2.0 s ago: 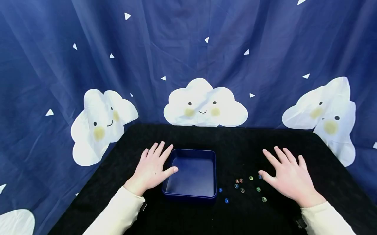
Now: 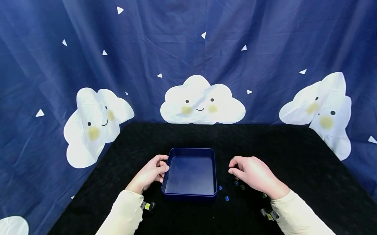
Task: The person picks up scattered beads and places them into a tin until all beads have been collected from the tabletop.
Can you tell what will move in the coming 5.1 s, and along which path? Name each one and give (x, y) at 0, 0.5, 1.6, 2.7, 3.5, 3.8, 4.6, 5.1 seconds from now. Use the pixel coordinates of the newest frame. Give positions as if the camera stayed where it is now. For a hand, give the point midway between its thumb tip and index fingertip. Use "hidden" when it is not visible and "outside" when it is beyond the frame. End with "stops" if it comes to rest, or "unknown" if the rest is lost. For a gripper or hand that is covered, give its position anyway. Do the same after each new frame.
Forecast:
light blue glass bead: (237, 183) (237, 183) (237, 183) hidden (220, 173) (217, 172) (186, 159) (186, 159)
right hand: (230, 171) (216, 173) (230, 174) (233, 183) (218, 175) (214, 174) (219, 174) (234, 171)

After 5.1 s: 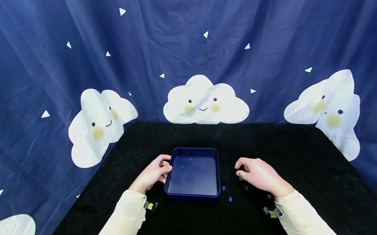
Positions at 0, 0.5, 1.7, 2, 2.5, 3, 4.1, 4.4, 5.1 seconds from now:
red glass bead: hidden hidden hidden (226, 169) (218, 169) hidden (187, 161) stops
right hand: (237, 172) (240, 179) (229, 176) (224, 173) (216, 172) (212, 172) (244, 169) (244, 174) (244, 181)

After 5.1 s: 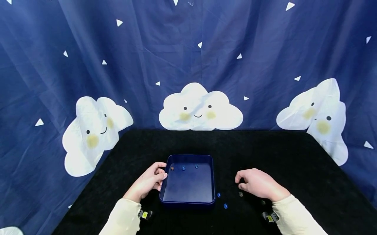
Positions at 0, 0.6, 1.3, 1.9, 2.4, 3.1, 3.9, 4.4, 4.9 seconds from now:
red glass bead: (239, 183) (239, 182) (230, 176) (217, 181) (193, 170) stops
blue glass bead: (219, 195) (219, 195) (219, 195) (219, 195) (219, 195) (219, 195) (220, 194) (221, 179) (215, 171)
right hand: (238, 186) (239, 184) (229, 178) (216, 184) (214, 179) (220, 184) (219, 197) (221, 181) (215, 173)

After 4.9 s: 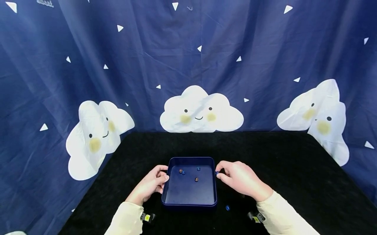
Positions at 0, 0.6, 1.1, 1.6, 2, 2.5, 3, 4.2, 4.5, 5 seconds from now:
blue glass bead: (217, 173) (212, 172) (211, 172) (186, 172) stops
right hand: (217, 175) (211, 174) (210, 174) (212, 174) (219, 180) (226, 198) (225, 208) (214, 180) (211, 179) (210, 179)

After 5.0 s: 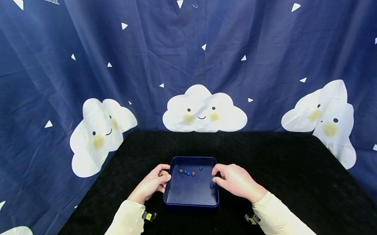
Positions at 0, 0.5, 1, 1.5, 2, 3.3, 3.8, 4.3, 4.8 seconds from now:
yellow-green glass bead: (253, 184) (253, 184) (253, 184) (253, 184) (253, 184) (219, 178) (216, 178) (180, 172) (180, 172)
right hand: (213, 179) (220, 180) (238, 182) (252, 184) (254, 186) (219, 180) (216, 180) (223, 181) (240, 193)

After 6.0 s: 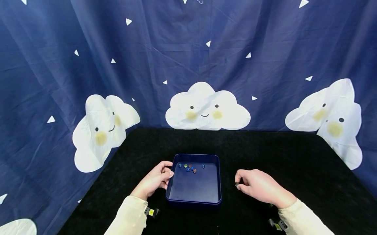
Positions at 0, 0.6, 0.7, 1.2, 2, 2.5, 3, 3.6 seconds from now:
clear yellowish glass bead: (237, 185) (224, 178) (222, 178) (219, 176) (185, 168) stops
right hand: (237, 186) (224, 180) (222, 180) (218, 178) (219, 178) (231, 179) (252, 183) (260, 192)

